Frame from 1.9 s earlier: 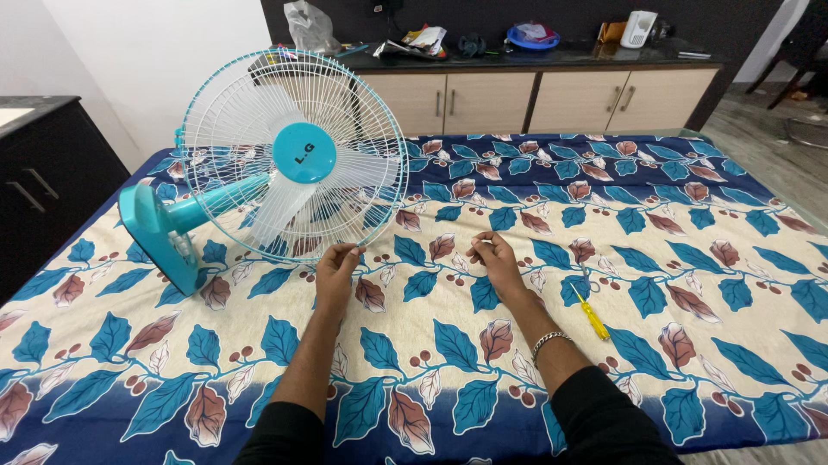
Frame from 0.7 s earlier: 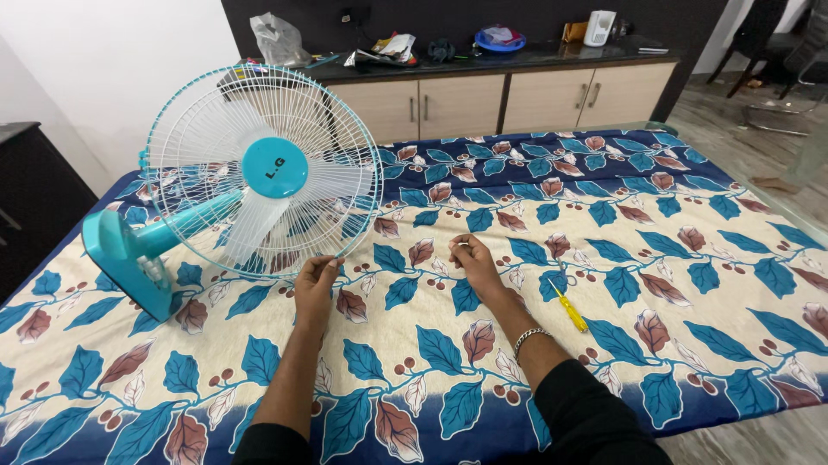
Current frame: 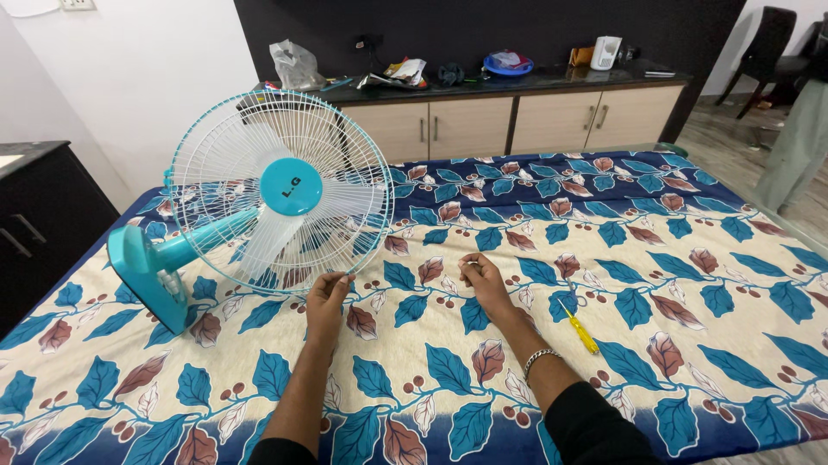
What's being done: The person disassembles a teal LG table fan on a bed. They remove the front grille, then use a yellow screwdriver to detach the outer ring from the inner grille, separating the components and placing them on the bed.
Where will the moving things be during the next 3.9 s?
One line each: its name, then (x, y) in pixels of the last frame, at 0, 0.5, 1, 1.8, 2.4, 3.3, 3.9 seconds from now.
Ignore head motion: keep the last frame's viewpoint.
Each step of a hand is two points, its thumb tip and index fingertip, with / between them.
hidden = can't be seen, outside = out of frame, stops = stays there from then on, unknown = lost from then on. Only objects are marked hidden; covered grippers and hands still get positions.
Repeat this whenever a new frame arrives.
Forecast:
teal LG table fan body: (254, 216) (254, 216) (254, 216) (254, 216) (256, 207) (268, 215) (341, 241)
front fan grille with teal ring: (287, 189) (287, 189) (287, 189) (287, 189) (286, 184) (302, 191) (387, 227)
left hand: (344, 279)/(345, 275) (344, 278)/(342, 272) (277, 268)/(266, 265) (212, 252)/(181, 251) (226, 232)/(184, 222) (226, 242)/(199, 228) (296, 272)/(272, 248)
right hand: (461, 264)/(460, 263) (461, 264)/(460, 263) (457, 260)/(457, 260) (400, 208)/(404, 207) (378, 190)/(369, 199) (408, 200)/(412, 195) (502, 249)/(502, 239)

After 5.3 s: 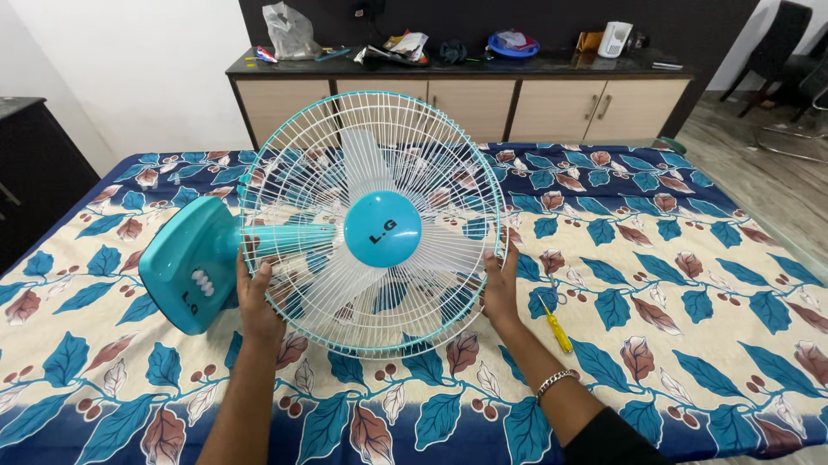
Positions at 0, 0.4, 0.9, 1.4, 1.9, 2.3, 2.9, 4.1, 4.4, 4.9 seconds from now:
front fan grille with teal ring: (380, 227) (377, 222) (377, 223) (378, 220) (380, 221) (380, 223) (383, 228) (667, 178) (642, 224) (613, 245)
left hand: (265, 266)/(254, 235) (246, 283)/(272, 253) (242, 283)/(268, 255) (235, 281)/(253, 248) (262, 264)/(239, 238) (265, 264)/(241, 239) (256, 278)/(224, 233) (236, 243)/(207, 228) (229, 246)/(204, 231) (213, 229)/(200, 217)
right hand: (489, 252)/(501, 234) (491, 259)/(499, 242) (505, 257)/(494, 244) (506, 256)/(502, 244) (482, 262)/(506, 233) (478, 258)/(500, 235) (497, 247)/(508, 225) (711, 278)/(777, 263) (640, 299)/(678, 278) (594, 314)/(601, 292)

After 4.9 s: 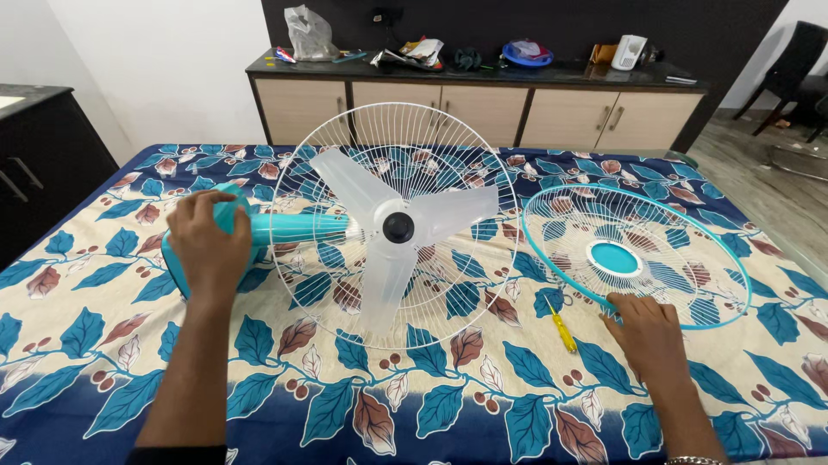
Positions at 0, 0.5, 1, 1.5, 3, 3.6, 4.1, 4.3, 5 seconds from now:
teal LG table fan body: (347, 227) (345, 228) (342, 226) (309, 204) (83, 142) outside (11, 163) (89, 182) (89, 182)
left hand: (241, 214)/(230, 201) (214, 266)/(158, 245) (215, 266)/(192, 255) (186, 263)/(137, 252) (174, 315)/(104, 284) (168, 314)/(102, 299) (193, 290)/(154, 269) (254, 263)/(233, 245) (399, 249)/(390, 227)
right hand: (602, 320)/(610, 298) (508, 295)/(527, 271) (480, 295)/(481, 273) (464, 231)/(465, 211) (164, 58)/(156, 17) (27, 75)/(1, 33) (236, 164)/(244, 97) (379, 209)/(389, 157) (547, 307)/(549, 294)

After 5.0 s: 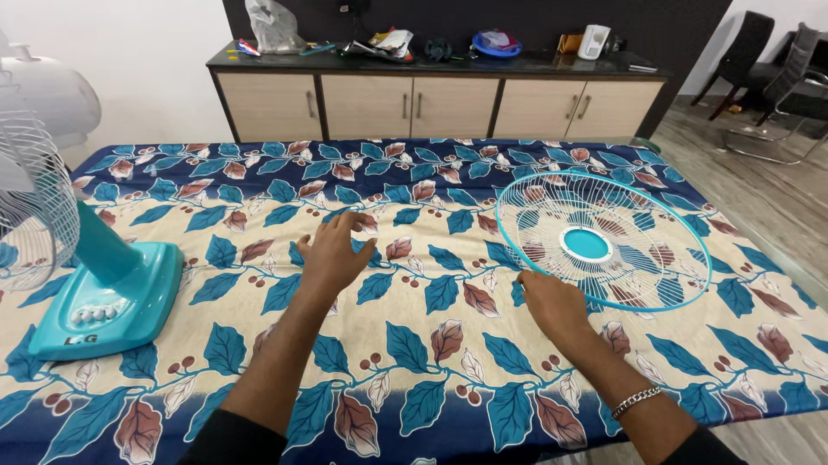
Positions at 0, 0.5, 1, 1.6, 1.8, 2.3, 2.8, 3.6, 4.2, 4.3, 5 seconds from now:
front fan grille with teal ring: (593, 242) (583, 232) (503, 159) (366, 208) (367, 208) (360, 183) (358, 272) (360, 295) (358, 291) (359, 290) (365, 263)
left hand: (372, 245)/(361, 223) (388, 264)/(377, 244) (363, 246)/(349, 228) (246, 240)/(257, 230) (246, 237)/(252, 232) (183, 217)/(200, 201) (189, 227)/(225, 210) (242, 268)/(245, 276) (236, 277)/(242, 291) (238, 279)/(243, 292) (258, 265)/(252, 248)
right hand: (522, 293)/(523, 280) (531, 276)/(535, 265) (525, 236)/(526, 226) (522, 226)/(504, 220) (513, 217)/(491, 214) (498, 197)/(473, 197) (463, 205)/(447, 206) (449, 239)/(446, 239) (461, 260)/(465, 259) (462, 259)/(465, 259) (479, 245)/(479, 246)

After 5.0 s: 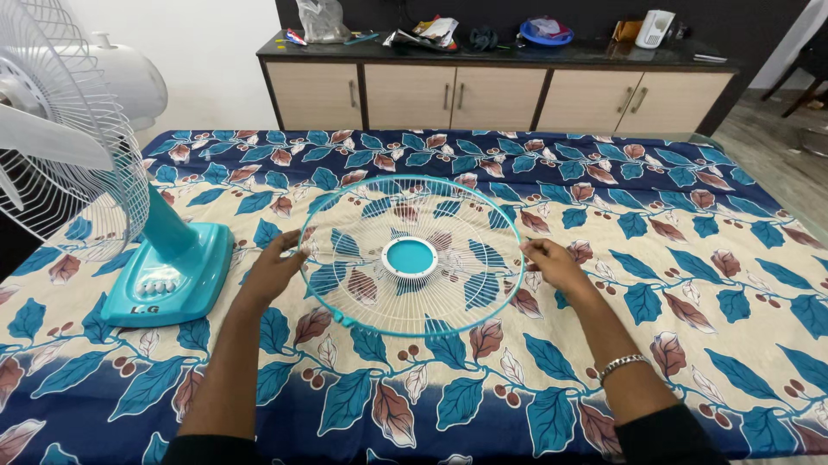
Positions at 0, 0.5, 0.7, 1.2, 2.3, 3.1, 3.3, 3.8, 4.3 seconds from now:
front fan grille with teal ring: (410, 257) (399, 259) (402, 260) (416, 229) stops
yellow screwdriver: hidden (572, 320) (580, 313) (464, 289) (416, 312) (413, 314) stops
left hand: (308, 253)/(302, 235) (336, 365)/(346, 328) (352, 345)/(358, 332) (369, 302)/(382, 284) (377, 305)/(377, 287) stops
right hand: (525, 245)/(524, 247) (554, 310)/(572, 308) (562, 295)/(569, 295) (465, 277)/(451, 269) (408, 319)/(405, 304) (409, 318)/(416, 311) (409, 318)/(414, 313) (404, 318)/(410, 304) (408, 320)/(413, 313)

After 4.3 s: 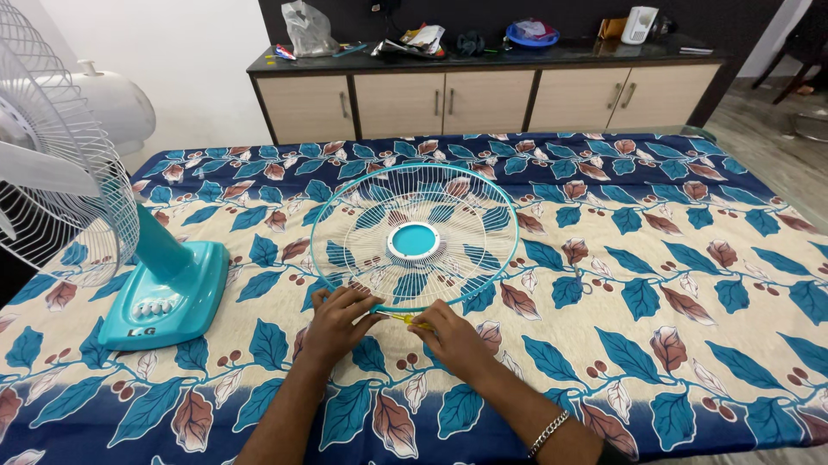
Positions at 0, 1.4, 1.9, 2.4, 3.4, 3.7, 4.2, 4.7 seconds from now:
right hand: (412, 331)/(417, 323) (417, 323)/(420, 319) (420, 323)/(416, 314) (408, 331)/(420, 323) (411, 328)/(421, 323) (407, 329)/(416, 317) (422, 310)/(417, 314) (411, 320)/(420, 316)

